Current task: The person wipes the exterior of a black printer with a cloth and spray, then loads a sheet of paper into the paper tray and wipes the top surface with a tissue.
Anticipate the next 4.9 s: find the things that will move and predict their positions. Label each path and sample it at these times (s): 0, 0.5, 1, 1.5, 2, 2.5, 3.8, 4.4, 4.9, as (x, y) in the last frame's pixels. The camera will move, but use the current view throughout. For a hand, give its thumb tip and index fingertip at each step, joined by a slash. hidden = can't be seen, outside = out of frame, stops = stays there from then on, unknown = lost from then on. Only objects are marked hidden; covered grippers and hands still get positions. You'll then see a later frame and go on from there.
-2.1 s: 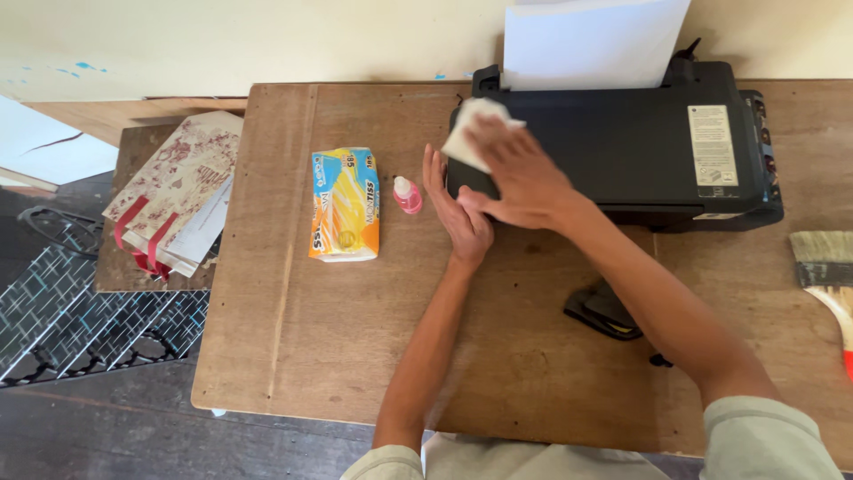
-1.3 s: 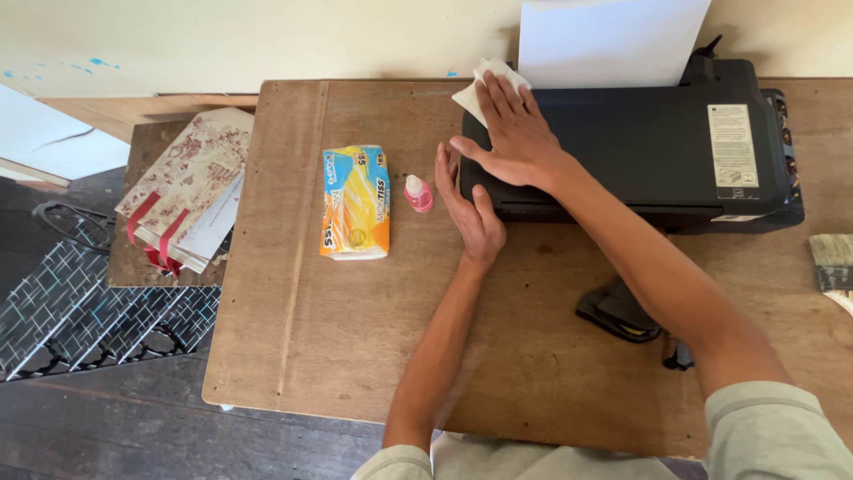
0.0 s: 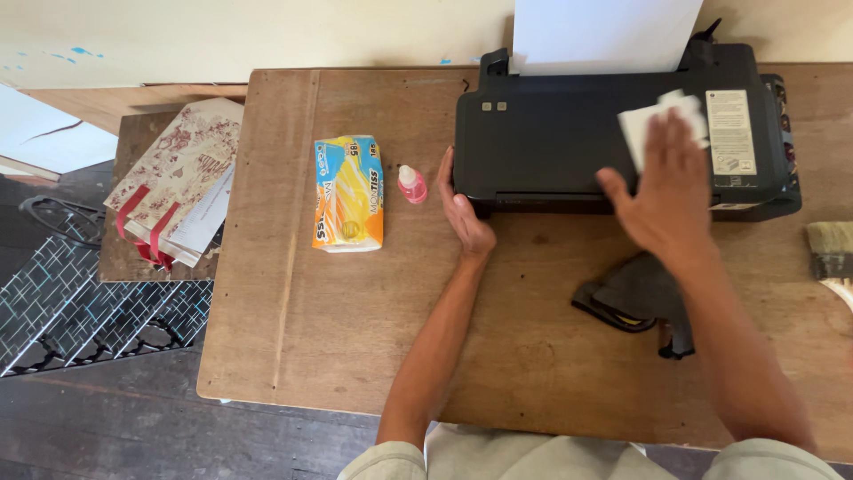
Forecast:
white folded tissue: (662, 128) (479, 173) (643, 152) (511, 167) (540, 134) (624, 113) (536, 94) (552, 97) (500, 102)
left hand: (456, 195)/(449, 153) (449, 196)/(449, 152) (454, 192)/(448, 152) (453, 196)/(449, 150) (459, 193)/(451, 149) (457, 193)/(449, 151) (486, 168)/(462, 135) stops
right hand: (590, 174)/(648, 112) (456, 251)/(477, 169) (550, 217)/(611, 139) (472, 258)/(506, 162) (492, 221)/(531, 133) (538, 174)/(586, 104) (502, 135)/(518, 85) (501, 133)/(537, 86) (465, 149)/(488, 96)

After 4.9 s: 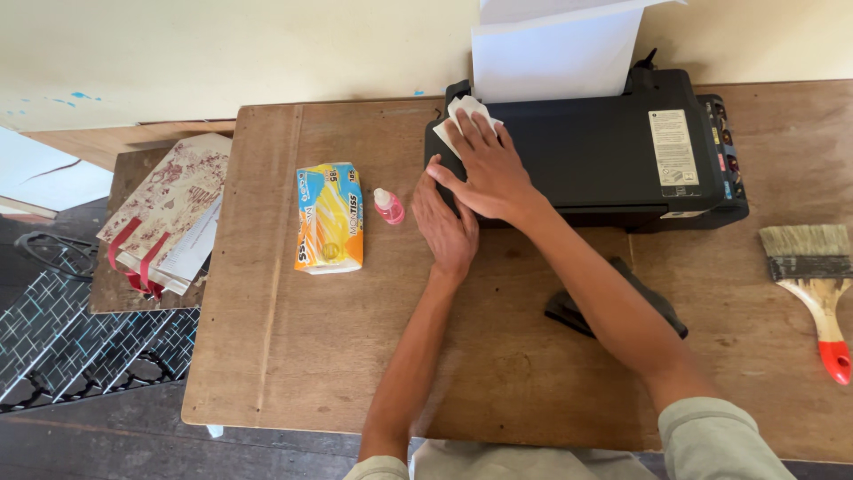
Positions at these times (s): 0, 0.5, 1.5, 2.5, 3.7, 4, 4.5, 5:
white folded tissue: (467, 125) (596, 112) (626, 107) (693, 139) (667, 82) (662, 77) (653, 78) (665, 102)
left hand: (458, 188)/(434, 161) (456, 189)/(435, 159) (490, 180)/(477, 152) (587, 178)/(571, 148) (588, 182)/(572, 151) stops
right hand: (435, 170)/(457, 120) (527, 145)/(576, 100) (571, 142)/(616, 97) (611, 184)/(668, 128) (598, 124)/(650, 73) (591, 122)/(647, 68) (588, 120)/(636, 62) (606, 137)/(650, 90)

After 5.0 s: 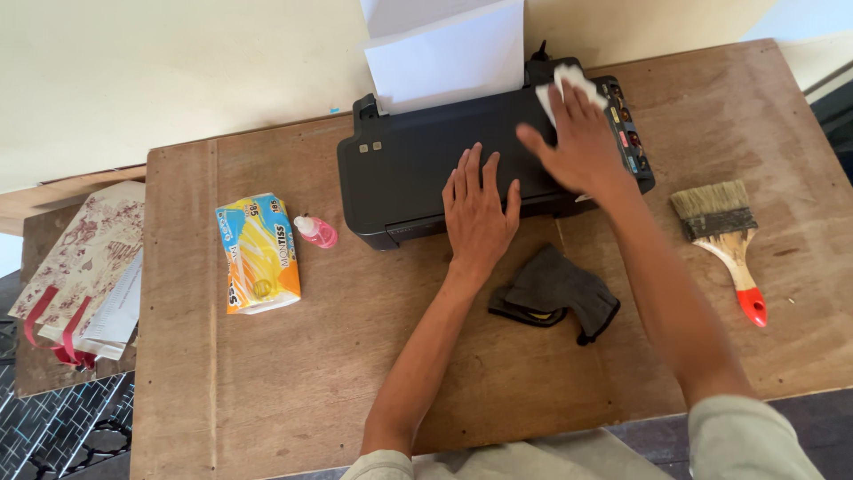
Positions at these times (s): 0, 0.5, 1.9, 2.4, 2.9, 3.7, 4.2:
white folded tissue: (569, 95) (565, 77) (487, 186) (499, 158) (476, 177) (500, 198) (426, 204)
left hand: (514, 182)/(492, 154) (513, 181)/(491, 154) (459, 174)/(434, 148) (380, 206)/(362, 178) stops
right hand: (521, 135)/(556, 84) (511, 132)/(550, 68) (470, 252)/(473, 188) (451, 214)/(480, 150) (445, 240)/(463, 173) (456, 266)/(487, 193) (407, 290)/(409, 211)

